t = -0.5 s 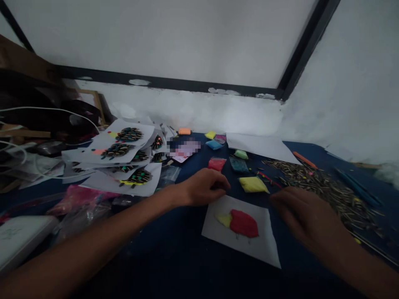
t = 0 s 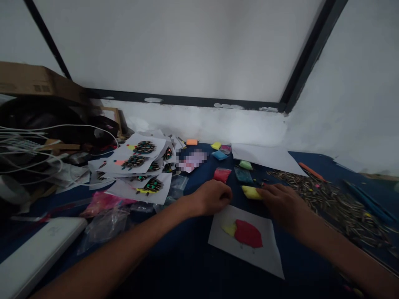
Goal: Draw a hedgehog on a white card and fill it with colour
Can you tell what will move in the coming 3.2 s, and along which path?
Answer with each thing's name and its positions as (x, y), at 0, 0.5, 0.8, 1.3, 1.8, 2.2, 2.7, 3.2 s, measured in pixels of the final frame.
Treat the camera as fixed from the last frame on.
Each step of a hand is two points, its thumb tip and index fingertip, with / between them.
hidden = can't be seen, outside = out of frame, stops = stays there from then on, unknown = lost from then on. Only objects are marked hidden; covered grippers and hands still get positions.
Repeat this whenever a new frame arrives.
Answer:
yellow bag of coloured sand: (252, 193) (247, 201) (246, 207) (246, 207) (246, 207) hidden hidden hidden
dark teal bag of coloured sand: (243, 175) (243, 175) (241, 172) (230, 188) (233, 202) (231, 206) stops
left hand: (227, 199)/(232, 201) (230, 194)/(235, 188) (227, 186)/(233, 184) (246, 176)/(238, 181) (250, 197)/(240, 202) (242, 200)/(239, 209) (244, 200)/(240, 205) (246, 195)/(243, 203)
right hand: (268, 196)/(257, 194) (257, 191)/(249, 186) (252, 178)/(247, 179) (254, 185)/(248, 179) (250, 194)/(252, 211) (247, 200)/(254, 217) (246, 200)/(249, 210) (248, 205)/(244, 200)

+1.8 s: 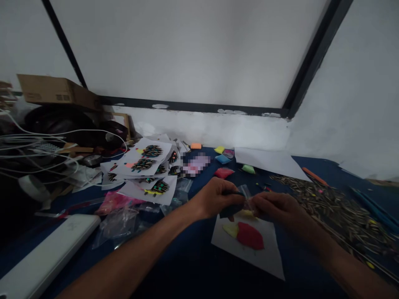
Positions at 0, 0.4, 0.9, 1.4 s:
left hand: (251, 200)/(242, 205) (244, 203)/(240, 211) (246, 203)/(242, 207) (248, 198)/(244, 206)
right hand: (251, 198)/(253, 214) (248, 203)/(255, 220) (248, 203)/(250, 213) (249, 208)/(245, 203)

